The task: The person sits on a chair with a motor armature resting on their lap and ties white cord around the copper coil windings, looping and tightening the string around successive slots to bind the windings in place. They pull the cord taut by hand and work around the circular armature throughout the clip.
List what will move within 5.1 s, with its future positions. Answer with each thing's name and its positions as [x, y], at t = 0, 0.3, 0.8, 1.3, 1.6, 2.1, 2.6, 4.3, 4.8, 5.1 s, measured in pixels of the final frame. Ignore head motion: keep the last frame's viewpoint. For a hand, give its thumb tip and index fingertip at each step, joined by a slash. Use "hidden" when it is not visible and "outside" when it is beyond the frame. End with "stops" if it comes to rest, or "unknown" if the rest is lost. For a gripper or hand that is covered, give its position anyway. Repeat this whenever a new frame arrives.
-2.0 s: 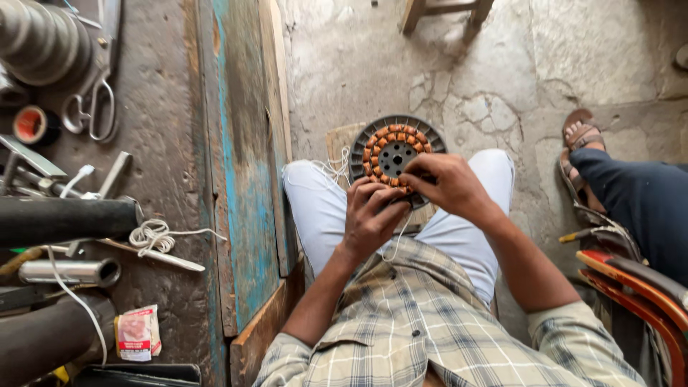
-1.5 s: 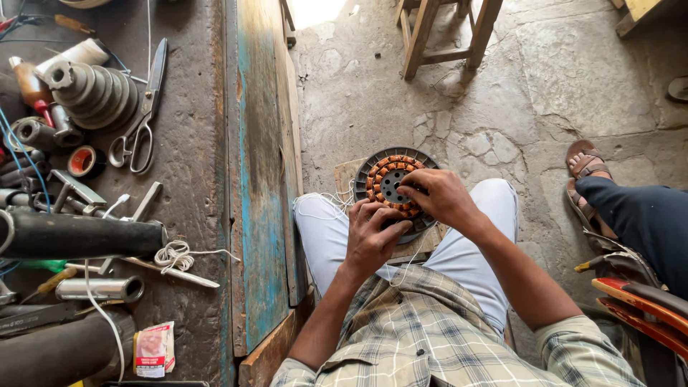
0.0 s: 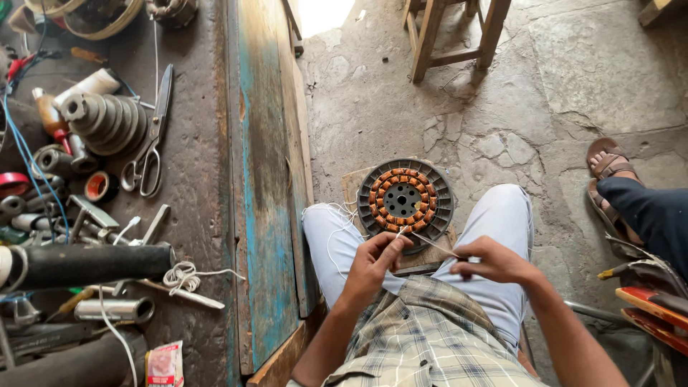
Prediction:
long white cord: [428, 242] [457, 224] [460, 227] [464, 219] [444, 230] [466, 242] [453, 235] [464, 241] [463, 245] [431, 256]
left hand: [400, 243]/[410, 247] [388, 236]/[398, 242] [385, 241]/[395, 246] [391, 248]/[401, 252] [397, 252]/[405, 255] [384, 253]/[388, 253] [379, 248]/[385, 246] [388, 259]/[394, 259] [379, 266]/[386, 266] [389, 264]/[395, 266]
right hand: [460, 256]/[453, 252] [624, 189]/[645, 180] [637, 182]/[632, 180] [585, 184]/[573, 178] [478, 223]/[480, 198] [551, 190]/[559, 181] [625, 173]/[646, 173] [604, 202]/[628, 187] [617, 211]/[628, 205] [465, 255]/[469, 236]

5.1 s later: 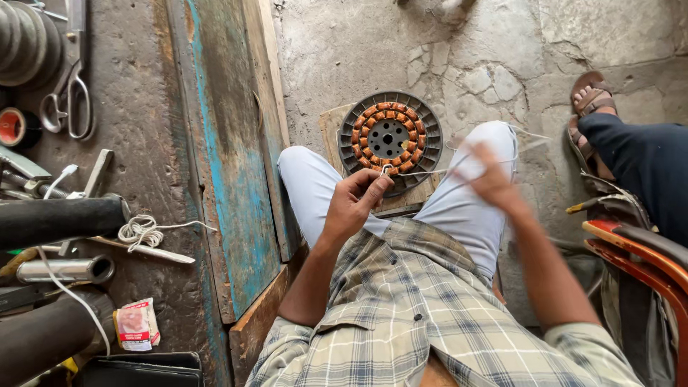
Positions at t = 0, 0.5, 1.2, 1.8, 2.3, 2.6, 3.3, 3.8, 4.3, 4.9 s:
long white cord: [430, 172] [451, 169] [411, 168] [398, 174] [405, 166] [389, 147] [369, 128] [385, 131] [408, 162] [398, 202]
left hand: [383, 183]/[389, 185] [378, 183]/[384, 186] [376, 185]/[383, 189] [382, 178]/[397, 187] [360, 138]/[354, 122] [373, 177]/[367, 155] [370, 171]/[371, 161] [373, 169]/[372, 156] [378, 177]/[374, 165] [381, 180]/[383, 172]
right hand: [459, 176]/[464, 157] [563, 120]/[589, 97] [455, 169]/[464, 148] [426, 189]/[424, 174] [395, 189]/[394, 184] [377, 172]/[382, 166] [367, 152]/[373, 146] [435, 171]/[429, 154] [457, 173]/[474, 130] [400, 215]/[395, 211]

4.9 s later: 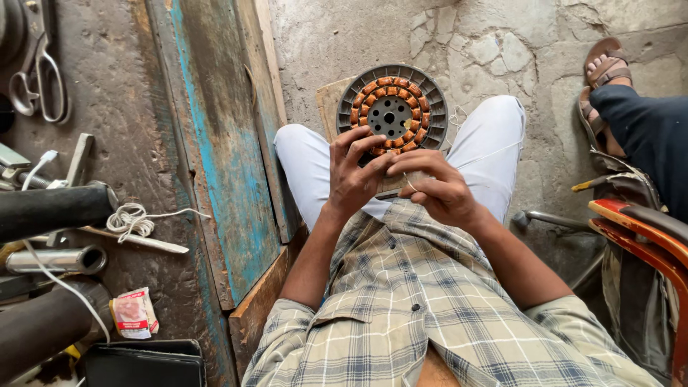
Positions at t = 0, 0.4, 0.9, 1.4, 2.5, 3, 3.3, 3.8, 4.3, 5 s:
long white cord: [410, 185] [414, 154] [415, 152] [412, 152] [390, 161] [412, 187] [394, 178] [373, 146] [374, 123] [359, 121]
left hand: [389, 161]/[392, 152] [386, 153]/[388, 147] [383, 149]/[381, 143] [384, 145]/[384, 139] [388, 184]/[397, 166] [415, 212]/[409, 177] [357, 182]/[361, 180] [388, 195]/[384, 168] [352, 159]/[332, 132] [375, 163]/[374, 152]
right hand: [414, 201]/[407, 195] [432, 144]/[417, 174] [433, 142]/[419, 169] [430, 142]/[416, 170] [393, 218]/[397, 209] [467, 183]/[470, 180] [462, 182]/[467, 174] [398, 181]/[401, 170] [412, 157]/[410, 148] [400, 160]/[405, 147]

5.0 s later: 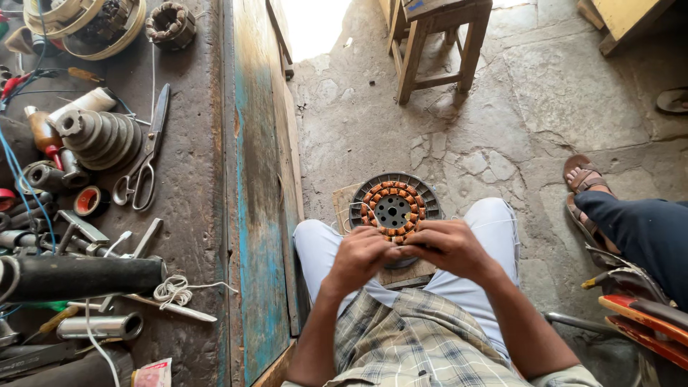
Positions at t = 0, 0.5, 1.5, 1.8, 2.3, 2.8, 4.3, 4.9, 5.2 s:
long white cord: [376, 220] [396, 246] [391, 260] [383, 229] [389, 239] [402, 252] [372, 210] [363, 215] [386, 240]
left hand: [390, 254]/[389, 245] [398, 259]/[394, 232] [341, 240]/[336, 227] [334, 231]/[339, 232] [374, 240]/[373, 239] [402, 266]/[399, 236] [316, 215]/[300, 200] [316, 218]/[306, 207] [371, 244]/[369, 240]
right hand: [410, 251]/[414, 241] [408, 251]/[410, 242] [433, 233]/[434, 225] [427, 235]/[429, 227] [411, 238]/[413, 230] [411, 258]/[414, 248] [448, 220]/[450, 213] [428, 230]/[431, 222] [408, 244]/[409, 235]

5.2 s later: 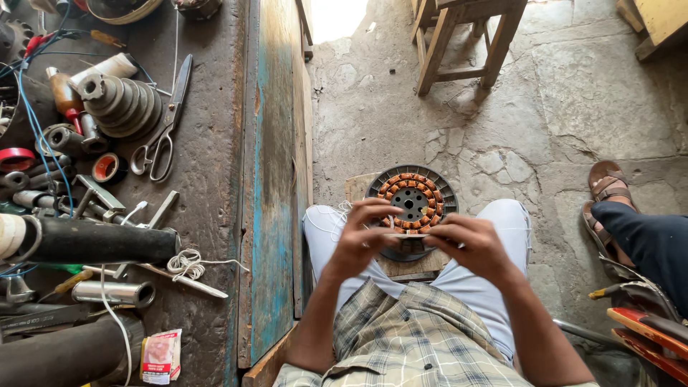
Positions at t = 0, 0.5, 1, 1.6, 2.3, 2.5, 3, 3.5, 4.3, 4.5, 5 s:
long white cord: [409, 235] [410, 236] [352, 203] [356, 201] [357, 204] [402, 242] [426, 246] [430, 242] [359, 207] [360, 210] [424, 234]
left hand: [392, 237]/[391, 234] [404, 248]/[403, 225] [410, 245]/[410, 228] [413, 239]/[410, 229] [420, 256]/[417, 231] [393, 237]/[391, 233] [416, 269]/[413, 262] [392, 270]/[387, 258] [420, 257]/[417, 249] [418, 260]/[417, 252] [415, 238]/[411, 230]
right hand: [431, 241]/[433, 232] [425, 241]/[426, 232] [424, 236]/[426, 227] [429, 234]/[431, 224] [422, 246]/[422, 236] [438, 238]/[439, 230] [445, 226]/[436, 221] [492, 200]/[487, 191] [428, 256]/[431, 234] [418, 264]/[417, 242] [434, 240]/[438, 233]

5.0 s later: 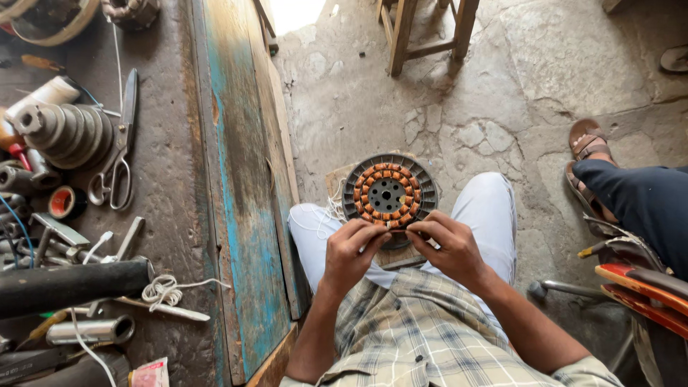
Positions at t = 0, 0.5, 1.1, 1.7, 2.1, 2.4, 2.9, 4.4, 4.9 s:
long white cord: [397, 230] [380, 223] [374, 219] [384, 209] [383, 239] [378, 230] [403, 224] [437, 219] [445, 217]
left hand: [388, 236]/[384, 229] [373, 225]/[369, 219] [373, 228]/[366, 215] [389, 247]/[386, 240] [394, 278]/[399, 266] [368, 254]/[384, 250] [378, 245]/[387, 247] [371, 243]/[380, 245] [370, 245]/[378, 247]
right hand: [409, 235]/[411, 227] [400, 220]/[405, 215] [391, 198]/[392, 193] [384, 222]/[384, 209] [383, 284]/[374, 256] [428, 257]/[424, 254] [447, 236]/[456, 212] [601, 164]/[620, 159] [608, 180]/[615, 174]

